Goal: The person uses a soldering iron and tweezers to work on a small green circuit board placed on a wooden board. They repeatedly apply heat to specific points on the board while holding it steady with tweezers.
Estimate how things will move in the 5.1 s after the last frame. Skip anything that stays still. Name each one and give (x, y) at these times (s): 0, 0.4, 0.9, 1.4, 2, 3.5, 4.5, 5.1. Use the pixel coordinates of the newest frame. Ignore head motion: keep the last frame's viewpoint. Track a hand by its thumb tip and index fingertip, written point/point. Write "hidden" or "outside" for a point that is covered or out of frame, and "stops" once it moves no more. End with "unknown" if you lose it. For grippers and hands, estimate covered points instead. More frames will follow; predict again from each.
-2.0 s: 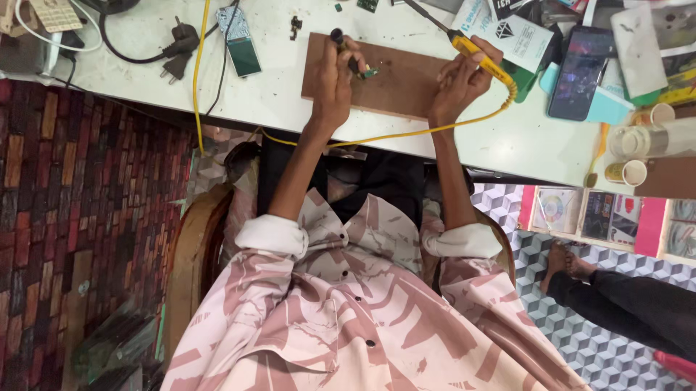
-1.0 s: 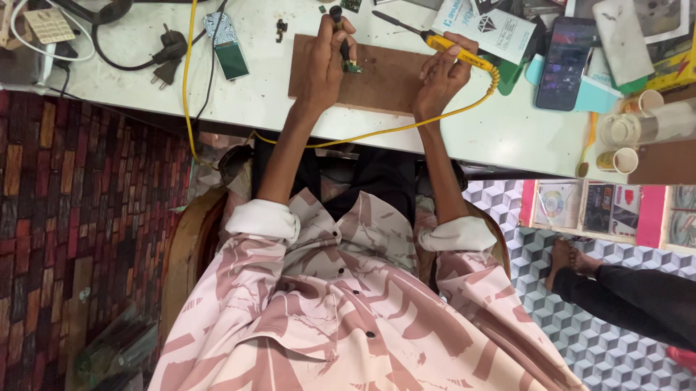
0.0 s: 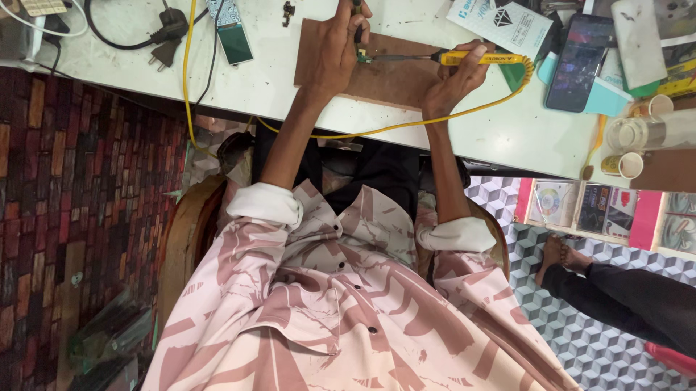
yellow soldering iron: (457, 58) (456, 54) (453, 52) (453, 53) (423, 30) (430, 32) (437, 49) (461, 31)
black-handled precision tool: (358, 20) (361, 16) (363, 10) (362, 14) (363, 16) (362, 12) (358, 5) (354, 10)
left hand: (359, 13)/(370, 1) (360, 16)/(372, 1) (356, 19)/(366, 16) (360, 17)/(367, 11) (360, 24)/outside (361, 22)/(362, 12) (355, 9)/outside (351, 12)/(354, 9)
right hand: (485, 53)/(462, 53) (482, 44)/(461, 49) (478, 41)/(458, 46) (479, 42)/(459, 49) (420, 15)/(423, 22) (412, 31)/(424, 28) (414, 47)/(423, 49) (468, 39)/(477, 21)

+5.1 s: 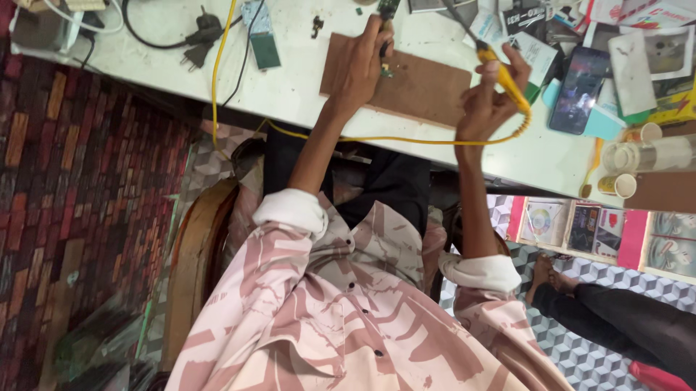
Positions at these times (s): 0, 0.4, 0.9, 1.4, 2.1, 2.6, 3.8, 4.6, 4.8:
yellow soldering iron: (488, 59) (440, 8) (419, 10) (482, 35) (485, 72) (479, 76) (476, 72) stops
right hand: (495, 66)/(502, 50) (433, 12)/outside (413, 17)/outside (491, 35)/(486, 27) (508, 62)/(485, 72) (502, 64)/(480, 79) (499, 59)/(476, 73) (497, 63)/(477, 76) (494, 64)/(476, 76)

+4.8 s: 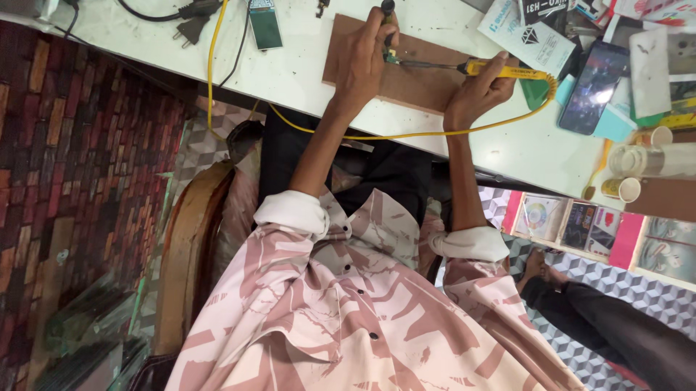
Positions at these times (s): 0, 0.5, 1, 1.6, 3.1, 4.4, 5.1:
yellow soldering iron: (482, 68) (479, 62) (466, 50) (480, 41) (499, 65) (442, 3) (514, 97)
black-handled precision tool: (388, 22) (388, 21) (388, 23) (397, 25) (390, 28) (402, 31) (396, 27)
small green circuit board: (390, 59) (389, 57) (390, 59) (403, 56) (395, 64) (410, 59) (403, 64)
left hand: (386, 24)/(393, 20) (384, 24)/(391, 17) (384, 30)/(390, 19) (390, 33)/(402, 25) (384, 37)/(393, 28) (405, 33)/(409, 36) (392, 32)/(400, 29)
right hand: (505, 57)/(485, 68) (503, 44)/(483, 63) (452, 41)/(462, 50) (460, 37)/(468, 41) (490, 64)/(497, 51) (435, 9)/outside (532, 99)/(516, 92)

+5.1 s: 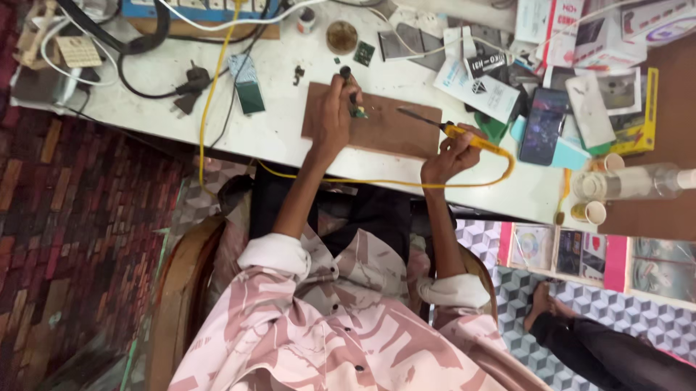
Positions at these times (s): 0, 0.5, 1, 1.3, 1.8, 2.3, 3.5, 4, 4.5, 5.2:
yellow soldering iron: (459, 133) (449, 109) (440, 109) (441, 109) (443, 112) hidden (427, 105) (427, 107) (420, 69) (392, 67)
black-handled precision tool: (349, 85) (350, 87) (351, 89) (350, 92) hidden hidden (361, 90) (354, 87) (358, 88) (362, 94)
left hand: (346, 89)/(352, 86) (348, 90)/(352, 88) (347, 95)/(354, 85) (348, 95)/(353, 87) (348, 110)/(347, 115) unknown
right hand: (473, 133)/(460, 128) (467, 101)/(448, 106) (456, 99)/(440, 109) (458, 101)/(442, 112) (455, 106)/(442, 114) (441, 106)/(439, 118) (405, 107)/(419, 107) (415, 105)/(420, 108) (412, 71)/(417, 61) (389, 70)/(388, 58)

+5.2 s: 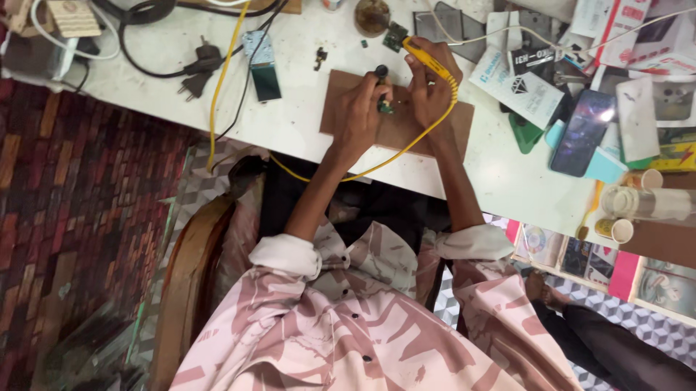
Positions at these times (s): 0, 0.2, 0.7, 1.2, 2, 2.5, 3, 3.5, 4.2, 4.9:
yellow soldering iron: (419, 53) (422, 56) (492, 109) (476, 108) (459, 113) (460, 128) (454, 116) (447, 103) (457, 95) (454, 100)
black-handled precision tool: (382, 83) (380, 84) (373, 82) (378, 78) (379, 100) (380, 111) (385, 101) (389, 89) stops
small green circuit board: (386, 106) (383, 111) (379, 103) (384, 109) (379, 111) (385, 122) (384, 111) (388, 116) stops
left hand: (379, 88)/(384, 86) (375, 89)/(381, 79) (369, 77)/(376, 76) (374, 78)/(382, 78) (365, 98)/(366, 96) (370, 103)/(377, 106) (373, 94)/(378, 93) (379, 96)/(394, 73) (382, 88)/(389, 86) (386, 92)/(394, 89)
right hand: (414, 57)/(416, 43) (419, 62)/(422, 50) (512, 108)/(496, 107) (498, 99)/(480, 107) (480, 104)/(473, 119) (463, 118)/(462, 129) unknown

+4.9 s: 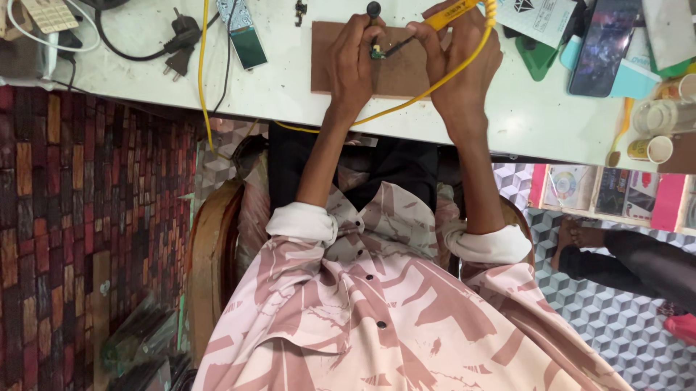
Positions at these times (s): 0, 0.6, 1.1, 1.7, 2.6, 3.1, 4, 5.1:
yellow soldering iron: (442, 18) (483, 11) outside outside (482, 40) (473, 40) (455, 39) (443, 33)
black-handled precision tool: (374, 22) (369, 20) (379, 22) (378, 19) (363, 16) (367, 38) (364, 22) (364, 34)
left hand: (368, 29)/(377, 23) (363, 27)/(371, 19) (370, 30)/(378, 20) (372, 24)/(377, 19) (358, 22)/(371, 19) (362, 28)/(371, 23) (362, 25)/(372, 18) (354, 25)/(365, 12)
right hand: (414, 22)/(435, 21) (464, 5)/outside outside outside (506, 22)/(484, 38) (494, 24)/(476, 43) (463, 17)/(458, 38) (427, 27)/(439, 34)

